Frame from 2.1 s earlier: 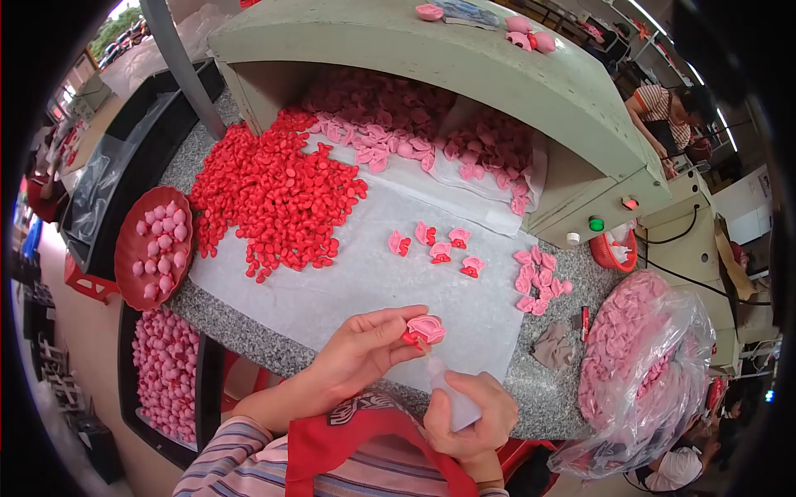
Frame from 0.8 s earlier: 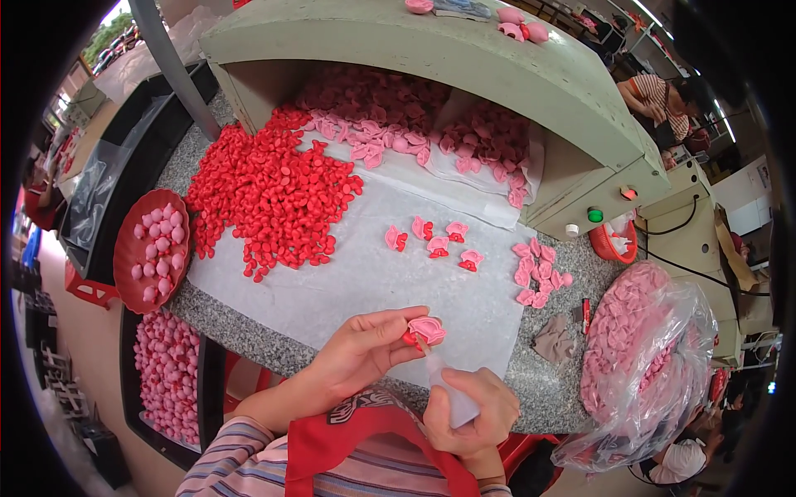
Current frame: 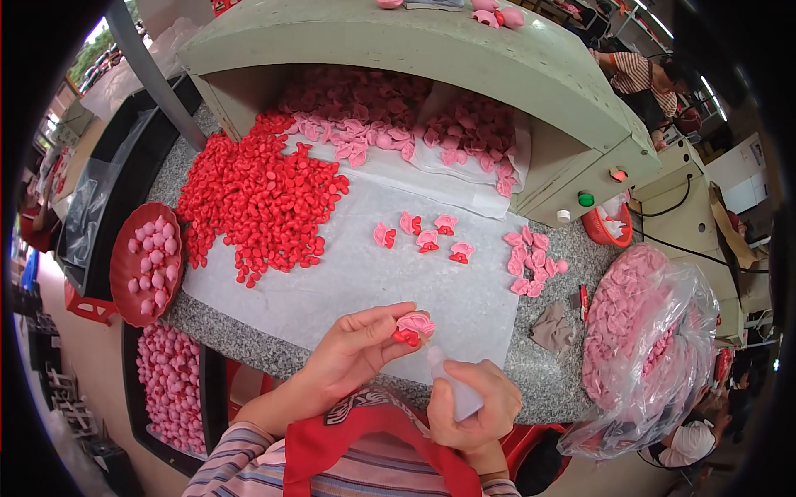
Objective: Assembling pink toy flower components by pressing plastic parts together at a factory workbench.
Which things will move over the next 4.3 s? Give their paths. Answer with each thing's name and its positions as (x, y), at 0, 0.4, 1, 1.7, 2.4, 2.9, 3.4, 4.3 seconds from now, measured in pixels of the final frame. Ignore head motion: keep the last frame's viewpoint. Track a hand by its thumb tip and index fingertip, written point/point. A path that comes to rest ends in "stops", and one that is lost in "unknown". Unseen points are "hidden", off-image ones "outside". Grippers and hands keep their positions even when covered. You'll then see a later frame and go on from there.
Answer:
pink toy half with red feet: (413, 327) (413, 328) (411, 328) (408, 328) (402, 325) (400, 324) (397, 323) hidden
left hand: (390, 319)/(413, 306) (388, 319)/(412, 306) (388, 319)/(412, 304) (385, 320)/(407, 303) (376, 317)/(398, 300) (373, 316)/(397, 299) (370, 315)/(395, 298) unknown

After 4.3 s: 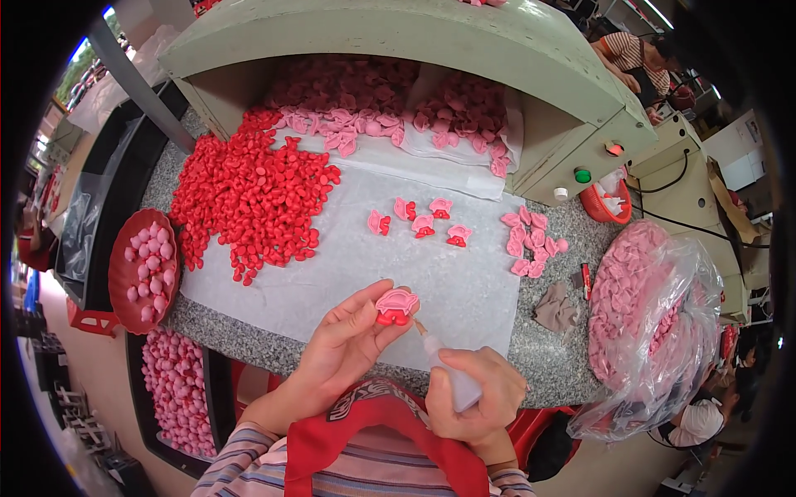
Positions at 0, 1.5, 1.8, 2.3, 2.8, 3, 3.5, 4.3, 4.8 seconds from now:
translucent glue bottle: (456, 380) (452, 391) (450, 393) (446, 391) (489, 339) (542, 310) (504, 306) (468, 370) (465, 378)
pink toy half with red feet: hidden hidden (403, 312) (398, 309) (393, 307) (412, 313) (419, 308) (426, 322) (428, 330)
pink plastic shell half: (520, 267) (520, 267) (520, 267) (520, 267) (520, 267) (520, 267) (469, 303) (435, 328) (435, 335)
right hand: (439, 365)/(452, 351) (433, 380)/(450, 360) (431, 383)/(448, 364) (427, 379)/(443, 360) (487, 350)/(495, 329) (519, 303)/(528, 293) (481, 302)/(484, 297) (436, 344)/(449, 324) (434, 346)/(448, 335)

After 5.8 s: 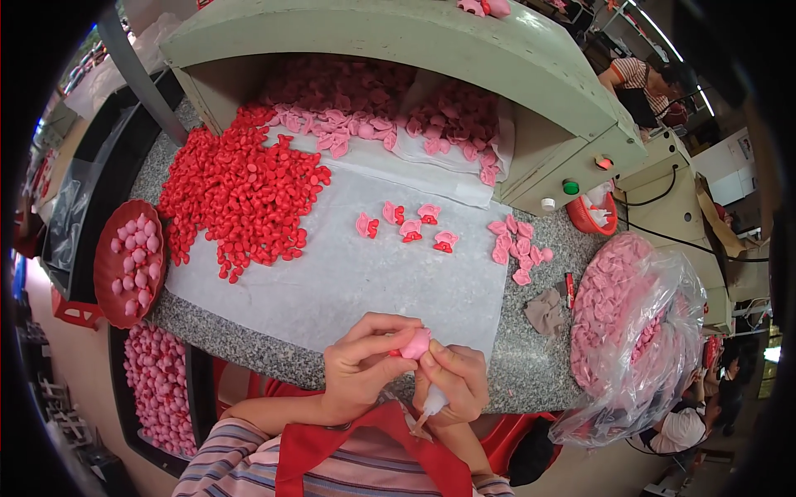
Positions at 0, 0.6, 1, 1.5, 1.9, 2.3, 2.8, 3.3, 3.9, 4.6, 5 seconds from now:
translucent glue bottle: (435, 398) (456, 361) (454, 357) (453, 367) (447, 355) (443, 362) (435, 374) (458, 335) (452, 354) (460, 354) (446, 368)
pink toy half with red feet: (409, 345) (411, 343) (408, 337) (404, 358) (397, 322) (403, 332) (400, 337) (410, 339) (410, 359) (416, 323) (414, 344)
pink plastic shell half: (415, 344) (412, 341) (411, 333) (406, 359) (390, 317) (397, 332) (392, 336) (404, 338) (405, 352) (412, 315) (413, 334)
left hand: (410, 365)/(413, 334) (394, 349)/(408, 319) (385, 337)/(406, 312) (396, 375)/(405, 338) (389, 337)/(402, 302) (389, 340)/(405, 310) (395, 356)/(403, 326) (389, 332)/(419, 319) (399, 360)/(426, 328) (413, 344)/(420, 295) (415, 361)/(426, 326)
right hand: (421, 355)/(425, 357) (408, 352)/(436, 329) (401, 354)/(427, 331) (402, 371)/(418, 343) (392, 352)/(422, 319) (399, 349)/(428, 328) (399, 355)/(418, 332) (418, 343)/(420, 306) (414, 362)/(403, 337) (420, 335)/(432, 308) (393, 383)/(436, 289)

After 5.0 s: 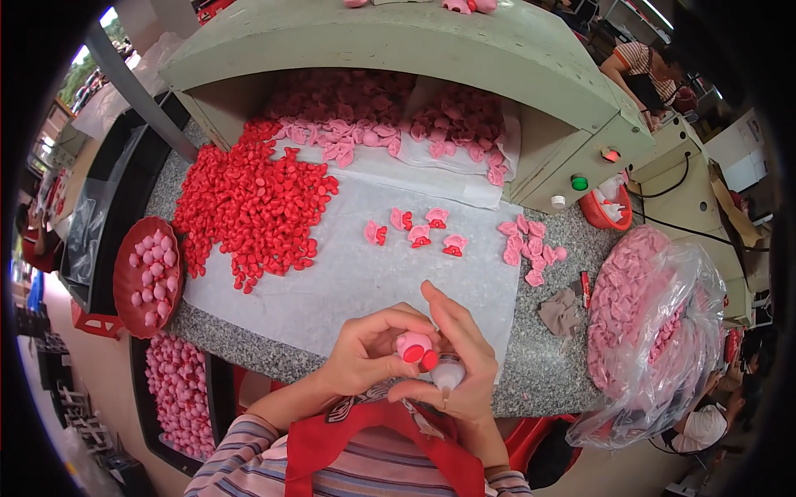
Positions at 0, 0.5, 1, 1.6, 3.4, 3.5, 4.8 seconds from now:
translucent glue bottle: (448, 374) (435, 380) (433, 381) (424, 384) (473, 368) (474, 368) (457, 374)
pink toy half with red feet: (417, 350) (407, 351) (405, 352) (395, 353) (434, 359) (435, 359) (419, 344)
pink plastic shell half: (413, 342) (400, 343) (398, 345) (390, 343) (426, 358) (427, 359) (419, 335)
left hand: (418, 367)/(429, 333) (407, 366)/(414, 340) (405, 366)/(413, 342) (391, 365)/(406, 343) (416, 354)/(438, 345) (416, 354)/(438, 344) (412, 354)/(432, 321)
right hand: (395, 389)/(438, 296) (381, 379)/(415, 312) (377, 379)/(408, 320) (368, 373)/(410, 350) (427, 372)/(447, 349) (427, 371)/(447, 349) (421, 350)/(432, 342)

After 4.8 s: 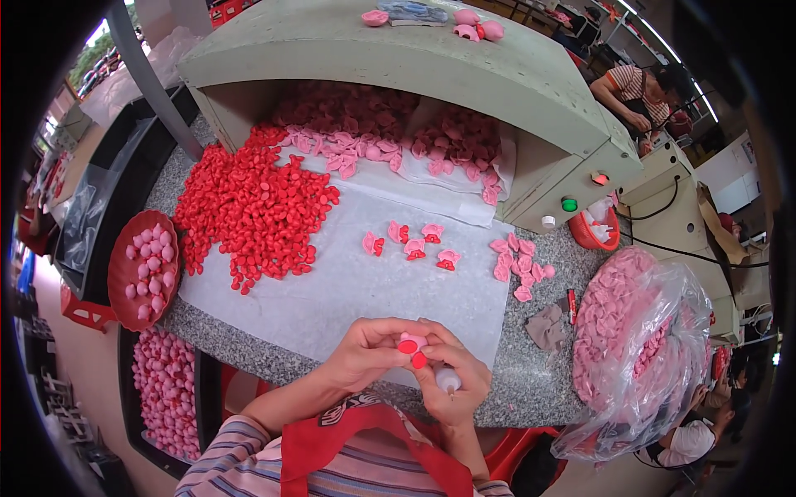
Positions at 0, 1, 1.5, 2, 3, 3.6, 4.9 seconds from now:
translucent glue bottle: (448, 379) (473, 355) (469, 384) (467, 364) (407, 330) (421, 346) (473, 381)
pink toy half with red feet: (413, 349) (421, 369) (429, 363) (431, 357) hidden hidden hidden
pink plastic shell half: (413, 340) (417, 366) (427, 356) (425, 359) hidden hidden hidden
grey cloth rag: (547, 327) (420, 338) (552, 334) stops
pink toy half with red feet: (373, 245) (373, 245) (373, 245) (373, 245) (373, 245) (372, 244) (408, 323)
left hand: (406, 358)/(425, 328) (414, 352)/(427, 349) (421, 339)/(433, 346) (420, 371)/(431, 339) (204, 247)/(199, 235) (368, 234)/(364, 225) (384, 310)/(410, 301)
right hand: (414, 355)/(425, 347) (439, 352)/(444, 345) (428, 379)/(438, 349) (433, 373)/(443, 342) (373, 325)/(381, 299) (386, 340)/(391, 318) (459, 382)/(477, 354)

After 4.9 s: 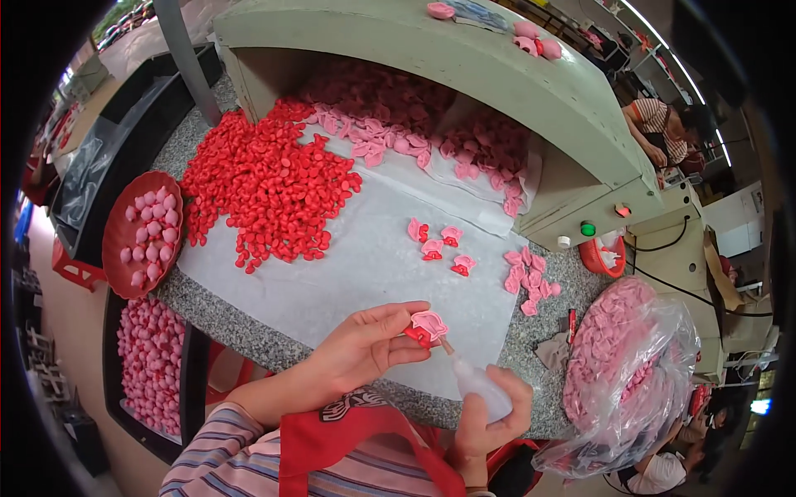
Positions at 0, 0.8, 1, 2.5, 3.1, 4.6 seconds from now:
translucent glue bottle: (483, 391) (452, 405) (452, 405) (467, 406) stops
left hand: (402, 311)/(426, 305) (397, 317)/(420, 313) (398, 318)/(421, 314) (399, 325)/(420, 319) (391, 322)/(414, 316) (383, 314)/(407, 309)
right hand: (467, 391)/(490, 366) (437, 395)/(452, 379) (437, 394)/(454, 379) (452, 393)/(467, 380) (462, 390)/(475, 379) (455, 394)/(471, 380)

